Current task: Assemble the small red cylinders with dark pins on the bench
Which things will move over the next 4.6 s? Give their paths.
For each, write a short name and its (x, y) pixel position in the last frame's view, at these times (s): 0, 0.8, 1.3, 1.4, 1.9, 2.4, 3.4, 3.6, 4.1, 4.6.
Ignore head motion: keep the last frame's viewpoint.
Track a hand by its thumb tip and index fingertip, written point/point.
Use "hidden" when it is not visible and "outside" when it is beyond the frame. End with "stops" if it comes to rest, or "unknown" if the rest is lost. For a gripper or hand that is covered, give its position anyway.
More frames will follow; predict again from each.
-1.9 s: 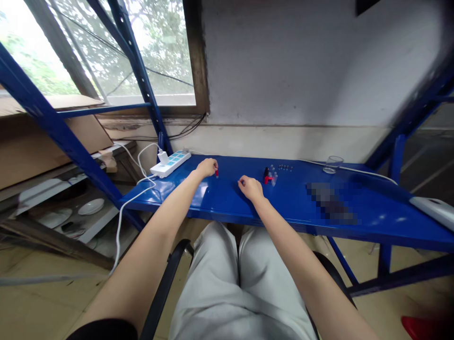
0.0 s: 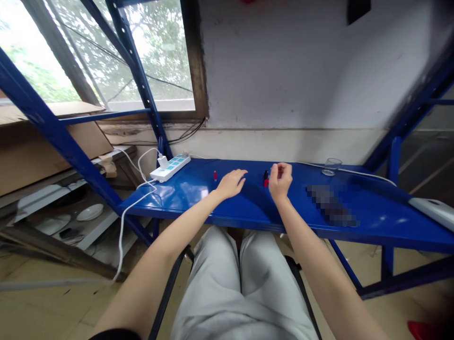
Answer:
small red cylinder: (266, 183) (270, 181) (268, 182) (267, 182) (248, 182) (249, 181) (255, 181) (258, 183) (257, 184) (255, 187)
left hand: (245, 179)/(249, 173) (265, 187)/(271, 181) (265, 184)/(268, 183) (262, 184)/(265, 181) (246, 180)/(244, 180) (246, 182)/(246, 179) (252, 185)/(256, 175) (254, 189)/(261, 178) (253, 185)/(257, 179) (254, 186)/(256, 186)
right hand: (276, 167)/(274, 164) (277, 188)/(276, 187) (273, 188)/(275, 187) (273, 188)/(275, 187) (273, 188)/(274, 188) (267, 187)/(268, 188) (260, 188)/(262, 189) (261, 188)/(262, 188) (259, 188)/(260, 188) (258, 189)/(259, 189)

